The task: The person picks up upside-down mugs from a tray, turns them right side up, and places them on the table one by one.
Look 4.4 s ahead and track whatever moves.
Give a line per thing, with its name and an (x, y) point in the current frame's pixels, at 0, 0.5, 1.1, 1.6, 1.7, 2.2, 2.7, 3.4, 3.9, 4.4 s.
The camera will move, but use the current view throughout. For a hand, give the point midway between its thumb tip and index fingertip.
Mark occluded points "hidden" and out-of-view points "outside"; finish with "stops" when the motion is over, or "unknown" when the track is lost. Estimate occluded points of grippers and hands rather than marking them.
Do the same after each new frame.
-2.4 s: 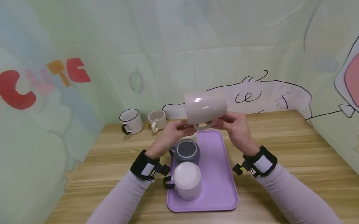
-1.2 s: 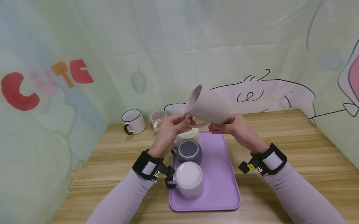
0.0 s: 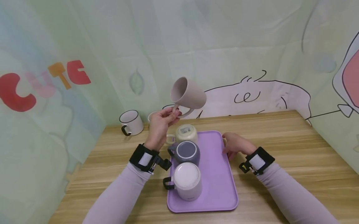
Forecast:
taupe mug: (189, 95) (187, 98) (184, 107) (184, 112) stops
left hand: (172, 110) (170, 110) (170, 115) (170, 121) (170, 121) (171, 121) (173, 122) (165, 125) (167, 132) (170, 138)

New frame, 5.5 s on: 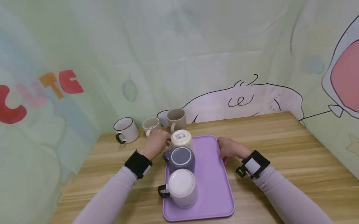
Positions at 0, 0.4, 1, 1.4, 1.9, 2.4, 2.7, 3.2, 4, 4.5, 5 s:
cream mug with ring handle: (182, 139) (181, 138) (182, 129) (180, 123) (174, 115) (166, 109) (169, 108) (163, 105) (163, 104) (168, 106) (173, 108)
left hand: (163, 143) (159, 140) (163, 132) (162, 129) (158, 124) (159, 122) (164, 123) (161, 121) (162, 121) (166, 123) (169, 126)
right hand: (211, 149) (211, 149) (211, 149) (211, 148) (211, 148) (210, 149) (210, 149) (204, 133) (172, 120) (173, 122) (177, 125)

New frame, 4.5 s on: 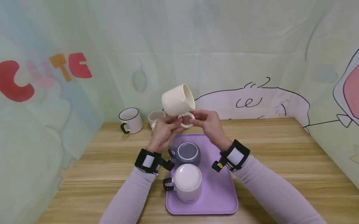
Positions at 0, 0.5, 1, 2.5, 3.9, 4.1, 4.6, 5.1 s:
cream mug with ring handle: (178, 101) (182, 103) (183, 107) (208, 116) (202, 120) stops
left hand: (175, 118) (178, 121) (169, 140) (167, 150) stops
right hand: (183, 117) (186, 121) (192, 120) (215, 123) (202, 128) (200, 128) (199, 127) (199, 125)

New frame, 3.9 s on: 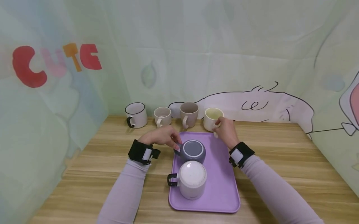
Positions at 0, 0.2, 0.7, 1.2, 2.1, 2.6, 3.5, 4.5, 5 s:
cream mug with ring handle: (213, 119) (213, 119) (212, 119) (210, 118) (212, 118) (225, 115) stops
slate blue mug: (193, 151) (193, 151) (193, 151) (193, 151) (193, 151) (193, 151) (197, 138) (198, 106) (197, 102)
left hand: (174, 147) (173, 147) (173, 147) (174, 148) (173, 149) (175, 148) (179, 133) (179, 113) (180, 112)
right hand: (207, 127) (206, 127) (205, 126) (205, 124) (208, 121) (212, 118) (213, 112) (199, 116) (189, 119)

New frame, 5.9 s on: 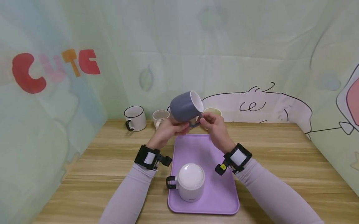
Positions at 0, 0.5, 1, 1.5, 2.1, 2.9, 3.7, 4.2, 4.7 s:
slate blue mug: (187, 106) (188, 110) (189, 108) (203, 102) (216, 100) (232, 101) (240, 109) (240, 114) (241, 119)
left hand: (182, 124) (183, 129) (177, 142) (178, 145) (171, 168) (169, 180) stops
right hand: (192, 119) (192, 122) (194, 120) (204, 114) (215, 111) (228, 110) (235, 116) (236, 120) (237, 123)

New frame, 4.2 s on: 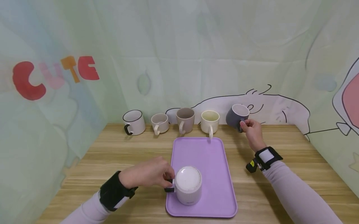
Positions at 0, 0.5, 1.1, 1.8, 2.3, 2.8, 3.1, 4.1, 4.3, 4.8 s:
slate blue mug: (237, 116) (238, 121) (236, 124) stops
white ribbed mug with square black handle: (188, 185) (188, 185) (188, 185) (189, 185) (190, 185) (195, 171) (199, 141) (204, 113) (204, 114) (200, 115)
left hand: (165, 184) (165, 184) (165, 185) (168, 186) (167, 182) (174, 168) (178, 144) (188, 125) (189, 126) (191, 130)
right hand: (234, 122) (235, 125) (232, 129) (230, 129) (236, 122) (234, 117) (226, 119) (199, 130) (198, 130) (201, 128)

